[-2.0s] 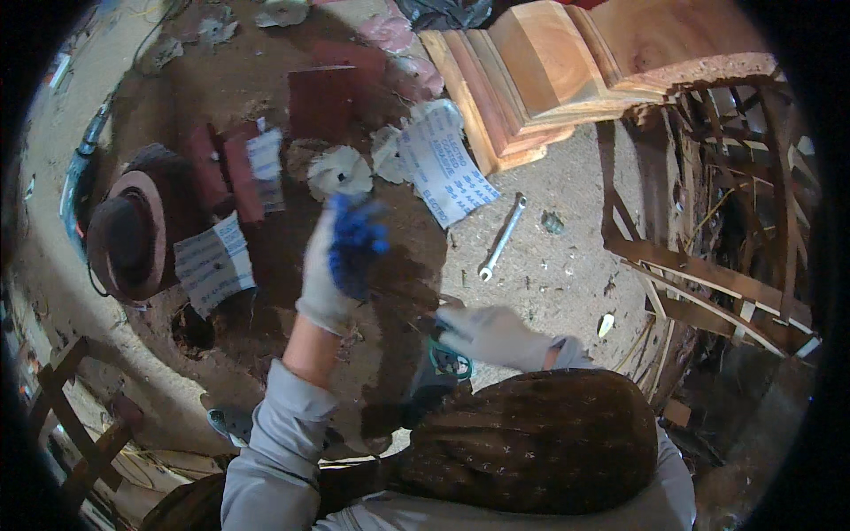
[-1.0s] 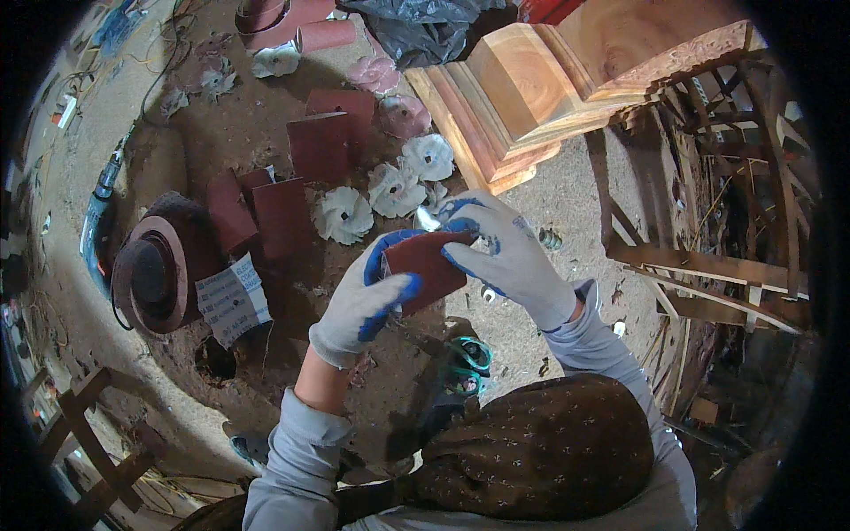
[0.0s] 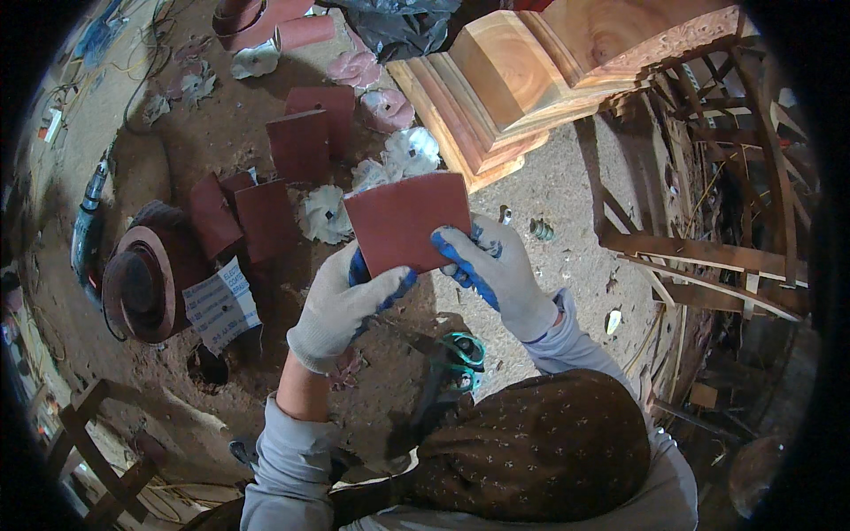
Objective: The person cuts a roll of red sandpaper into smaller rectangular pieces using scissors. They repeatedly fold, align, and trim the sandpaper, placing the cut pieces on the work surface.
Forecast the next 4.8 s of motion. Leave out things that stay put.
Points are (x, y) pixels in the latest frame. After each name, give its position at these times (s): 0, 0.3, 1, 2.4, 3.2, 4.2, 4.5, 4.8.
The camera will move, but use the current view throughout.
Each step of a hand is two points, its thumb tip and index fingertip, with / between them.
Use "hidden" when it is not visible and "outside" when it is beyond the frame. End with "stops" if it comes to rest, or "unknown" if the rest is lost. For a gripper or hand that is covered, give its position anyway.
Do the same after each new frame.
red sandpaper sheet with printed backing: (410, 223) (410, 217) (337, 180) (323, 168) (356, 179) (360, 185) (364, 190) (310, 161)
teal-handled scissors: (442, 349) (442, 349) (431, 350) (407, 259) (415, 274) (417, 271) (419, 271) (449, 311)
left hand: (406, 269)/(405, 251) (406, 261)/(407, 256) (334, 226)/(333, 211) (351, 219)/(341, 201) (333, 218)/(339, 188) (341, 226)/(344, 199) (346, 223)/(349, 203) (308, 210)/(307, 189)
right hand: (442, 234)/(431, 232) (438, 258)/(432, 260) (454, 369)/(438, 329) (405, 286)/(392, 262) (426, 310)/(411, 277) (417, 299)/(410, 278) (419, 299)/(407, 269) (439, 321)/(430, 286)

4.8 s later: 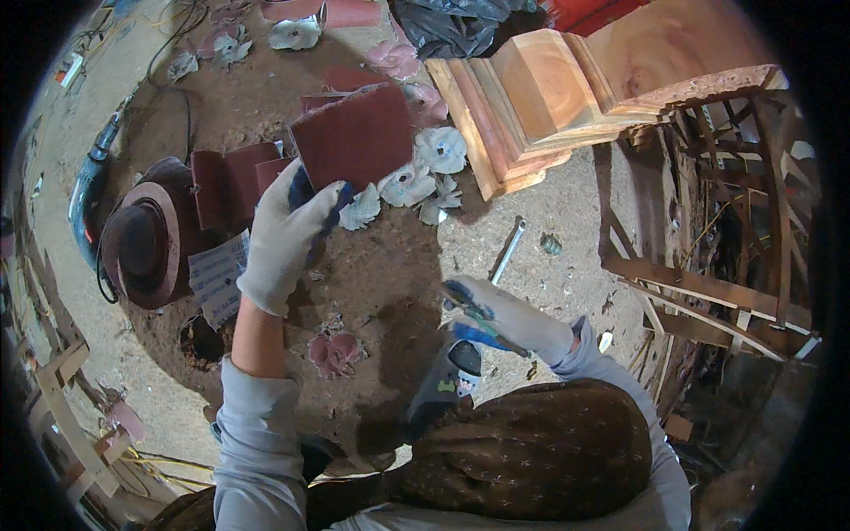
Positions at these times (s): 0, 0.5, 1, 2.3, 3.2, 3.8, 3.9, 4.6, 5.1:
red sandpaper sheet with printed backing: (353, 139) (475, 221) (397, 156) (433, 167) (431, 171) (288, 187) stops
teal-handled scissors: (467, 311) (503, 269) (452, 270) (486, 263) (472, 244) (468, 284) (466, 281) (467, 258) (467, 258)
left hand: (344, 189)/(345, 168) (402, 230)/(415, 219) (383, 198)/(391, 199) (431, 221)/(425, 199) (425, 210)/(418, 192) (419, 203)/(438, 189) (412, 196)/(432, 180) (380, 139)/(376, 118) unknown
right hand: (454, 320)/(447, 284) (502, 242)/(499, 234) (466, 278)/(444, 275) (486, 259)/(465, 248) (481, 264)/(457, 261) (480, 285)/(488, 260) (479, 280)/(486, 259) (430, 176)/(444, 130) (378, 109)/(404, 80)

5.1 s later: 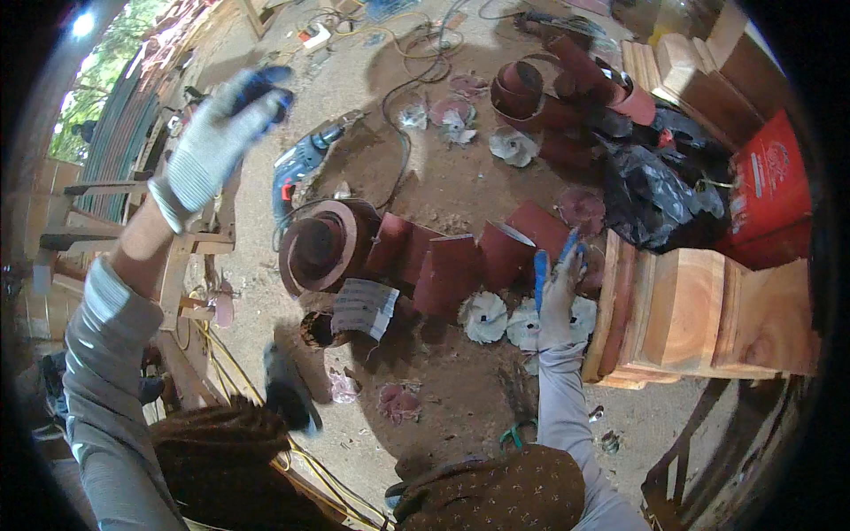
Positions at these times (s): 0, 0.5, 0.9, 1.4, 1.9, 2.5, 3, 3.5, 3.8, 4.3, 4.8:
blue electric sander: (389, 7) (389, 7) (389, 7) (389, 7) (398, 5) (380, 8) (357, 50) (398, 83) (413, 124) (408, 118) (456, 122)
worn sandpaper sheet: hidden hidden hidden hidden hidden (398, 7) (375, 51) (385, 72) (400, 113) (398, 107) (454, 110)
left hand: (272, 99)/(289, 77) (256, 87)/(258, 80) (317, 29)/(307, 22) (374, 19)/(350, 7) (387, 6)/outside outside (312, 52)/(318, 52) (349, 95)/(361, 89) (380, 103)/(387, 108) (378, 104)/(390, 112) (398, 119)/(412, 123)
right hand: (546, 253)/(580, 235) (550, 280)/(567, 248) (493, 199)/(511, 163) (408, 145)/(463, 128) (408, 154)/(464, 141) (409, 145)/(465, 131) (429, 108)/(446, 101) (405, 60)/(419, 49) (435, 109)/(443, 103) (408, 112)/(427, 96) (468, 120)/(477, 107)

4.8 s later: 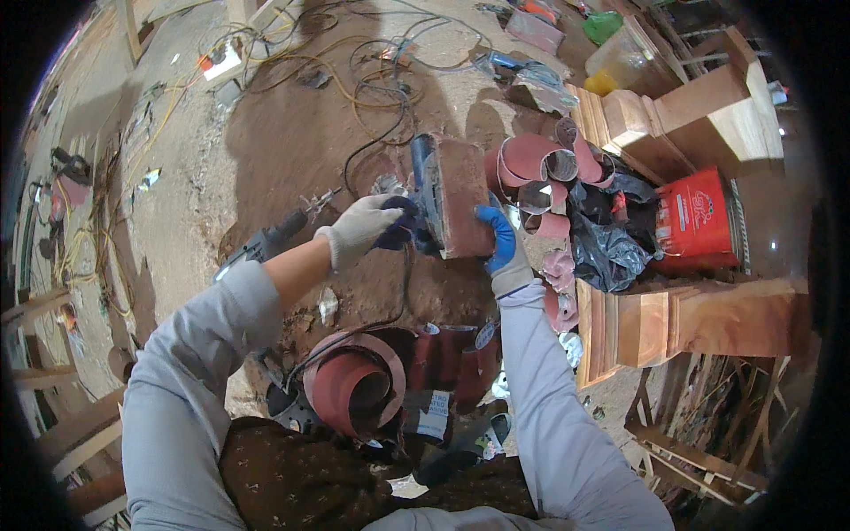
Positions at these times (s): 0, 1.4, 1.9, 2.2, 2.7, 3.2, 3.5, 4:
blue electric sander: (442, 196) (429, 200) (425, 201) (417, 203) (406, 212) (412, 210) (424, 213) (409, 187)
worn sandpaper sheet: (464, 198) (439, 196) (430, 201) (419, 204) (405, 222) (414, 227) (428, 227) (434, 200)
left hand: (402, 210)/(416, 213) (401, 193)/(405, 177) (400, 144)/(392, 138) (394, 146)/(401, 133) (408, 161)/(413, 149) (409, 152)/(417, 138) (427, 166)/(438, 168) (392, 141)/(393, 150)
right hand: (478, 209)/(473, 185) (458, 205)/(456, 176) (444, 209)/(449, 176) (429, 204)/(458, 154) (432, 171)/(439, 152) (437, 184)/(436, 177) (448, 182)/(446, 171) (470, 218)/(469, 210)

